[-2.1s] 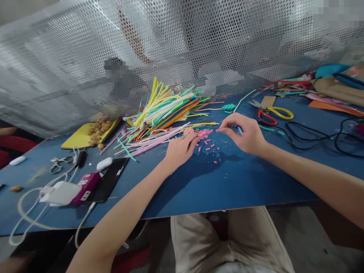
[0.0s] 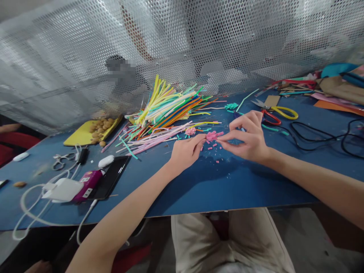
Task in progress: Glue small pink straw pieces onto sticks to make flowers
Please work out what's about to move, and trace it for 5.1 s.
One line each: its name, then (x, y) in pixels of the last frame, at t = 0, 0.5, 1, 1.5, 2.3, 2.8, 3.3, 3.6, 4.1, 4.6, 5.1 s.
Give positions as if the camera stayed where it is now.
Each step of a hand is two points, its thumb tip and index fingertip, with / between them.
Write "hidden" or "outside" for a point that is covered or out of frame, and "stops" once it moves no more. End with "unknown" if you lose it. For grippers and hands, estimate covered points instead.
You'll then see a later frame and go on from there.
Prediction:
left hand: (204, 141)/(206, 138) (203, 142)/(206, 136) (202, 141)/(206, 136) (201, 140)/(205, 135) (204, 141)/(205, 136) (202, 141)/(204, 138) (202, 143)/(205, 141) (203, 144)/(205, 140) (202, 142)/(204, 140) (203, 142)/(202, 143) (206, 147)/(203, 148)
right hand: (219, 140)/(221, 140) (218, 139)/(220, 139) (218, 139)/(218, 137) (220, 141)/(224, 132) (219, 135)/(220, 135) (219, 136)/(222, 137) (217, 148)/(217, 133) (216, 145)/(214, 135) (217, 144)/(217, 133) (217, 144)/(214, 145) (215, 143)/(217, 143)

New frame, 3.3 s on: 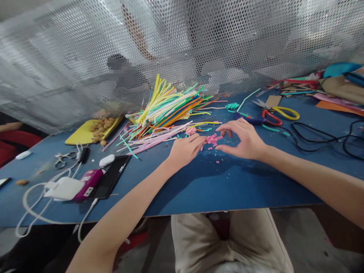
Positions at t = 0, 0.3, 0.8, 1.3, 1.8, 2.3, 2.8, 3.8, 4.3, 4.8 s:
pink straw flower on a stick: (212, 140) (212, 140) (211, 138) (209, 134) (213, 142) (216, 152) (217, 151) (172, 111) (182, 137) (196, 142)
dark blue hot glue gun: (249, 120) (249, 120) (249, 120) (249, 120) (249, 120) (249, 120) (249, 120) (245, 121) (240, 119) (237, 132)
left hand: (203, 143)/(205, 141) (204, 144)/(206, 140) (202, 142)/(204, 140) (203, 142)/(202, 143) (207, 147)/(204, 148) (209, 151)/(209, 148) (211, 151)/(211, 149) (188, 128)/(188, 127) (189, 132)/(189, 132) (194, 140)/(198, 137)
right hand: (217, 148)/(218, 133) (216, 146)/(215, 135) (217, 144)/(217, 133) (217, 144)/(214, 145) (216, 143)/(217, 143) (215, 146)/(217, 148) (216, 150)/(216, 149) (252, 125)/(247, 118) (241, 121)/(232, 134) (242, 127)/(235, 148)

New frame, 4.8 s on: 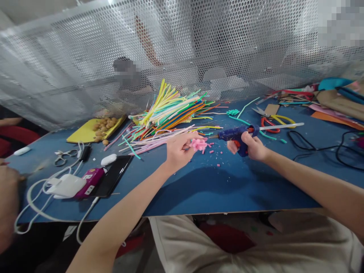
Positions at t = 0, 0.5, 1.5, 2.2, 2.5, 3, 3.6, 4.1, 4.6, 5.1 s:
pink straw flower on a stick: (200, 145) (201, 148) (200, 148) (207, 145) (218, 155) (222, 161) (222, 156) (221, 153) (220, 145) (218, 144)
dark blue hot glue gun: (239, 136) (238, 137) (239, 137) (235, 130) stops
small pink straw piece: hidden (207, 141) (207, 140) (216, 146) (220, 149) (217, 155) hidden hidden hidden hidden
left hand: (197, 142)/(201, 140) (198, 144)/(203, 141) (199, 143)/(202, 141) (209, 148)/(207, 151) (213, 155)/(214, 155) (217, 162)/(216, 161) (216, 160)/(217, 157) (218, 162)/(212, 151) (218, 161)/(209, 148) (218, 161)/(208, 148)
right hand: (243, 133)/(236, 152) (244, 133)/(239, 153) (245, 135)/(242, 154) (238, 129)/(233, 125) (222, 150)/(221, 149) (219, 159)/(219, 155) (220, 160)/(220, 156) (219, 162)/(218, 159) (220, 161)/(221, 162) (220, 161)/(221, 163)

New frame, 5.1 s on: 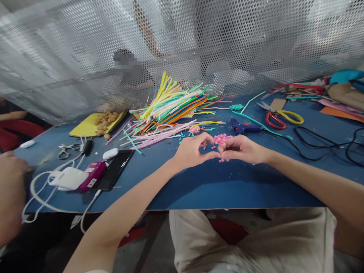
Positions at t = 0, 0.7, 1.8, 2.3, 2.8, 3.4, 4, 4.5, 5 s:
left hand: (220, 157)/(210, 144) (214, 145)/(212, 139) (213, 146)/(215, 143) (212, 146)/(215, 142) (211, 146)/(215, 142) (209, 142)/(212, 139) (211, 143)/(211, 138) (193, 125)/(189, 117) (209, 143)/(207, 139)
right hand: (222, 157)/(223, 159) (225, 140)/(225, 142) (231, 141)/(233, 142) (230, 142)/(232, 143) (230, 143)/(233, 143) (230, 141)/(230, 136) (228, 136)/(228, 137) (230, 133)/(230, 135) (226, 134)/(229, 137)

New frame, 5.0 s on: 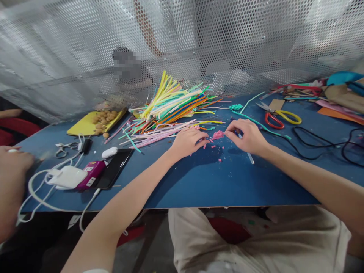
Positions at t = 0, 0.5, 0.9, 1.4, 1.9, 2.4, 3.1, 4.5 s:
pink straw flower on a stick: (218, 136) (208, 127) (214, 125) (214, 129) (213, 130) (213, 129) (219, 138) (200, 131)
dark blue hot glue gun: (234, 121) (234, 121) (234, 121) (234, 121) (234, 121) (234, 121) (234, 121) (249, 109)
left hand: (209, 142)/(207, 138) (201, 131)/(203, 128) (204, 132)/(207, 127) (206, 136)/(206, 133) (206, 136)/(206, 133) (205, 136)/(205, 134) (215, 144)/(211, 141) (197, 127)/(196, 126)
right hand: (227, 133)/(229, 136) (222, 140)/(223, 143) (214, 150)/(209, 143) (219, 145)/(216, 146) (221, 141)/(217, 142) (219, 142)/(222, 143) (218, 143)/(219, 135) (249, 110)/(239, 122)

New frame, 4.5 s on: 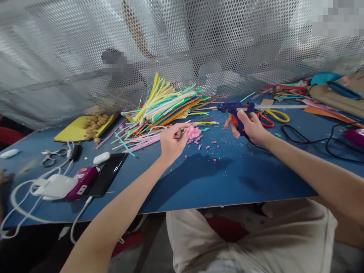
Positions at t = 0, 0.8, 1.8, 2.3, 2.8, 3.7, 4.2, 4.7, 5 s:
pink straw flower on a stick: (193, 133) (203, 154) (204, 158) (205, 158) (204, 159) (208, 172) (214, 182) stops
dark blue hot glue gun: (237, 111) (234, 126) (232, 129) (231, 129) (232, 129) (229, 127) stops
small pink straw piece: hidden (201, 132) (201, 134) (202, 134) (202, 134) (211, 147) (216, 156) stops
left hand: (191, 129)/(190, 128) (197, 135)/(197, 133) (198, 137)/(197, 135) (199, 137)/(197, 135) (198, 136)/(197, 135) (205, 147)/(206, 145) (210, 155)/(212, 154) (210, 154)/(210, 154) (211, 155)/(209, 153)
right hand: (239, 111)/(231, 122) (234, 124)/(232, 139) (232, 126)/(233, 143) (232, 127)/(233, 142) (232, 127)/(233, 141) (237, 129)/(230, 122) (216, 151)/(215, 147) (216, 155)/(215, 148) (214, 157)/(213, 151)

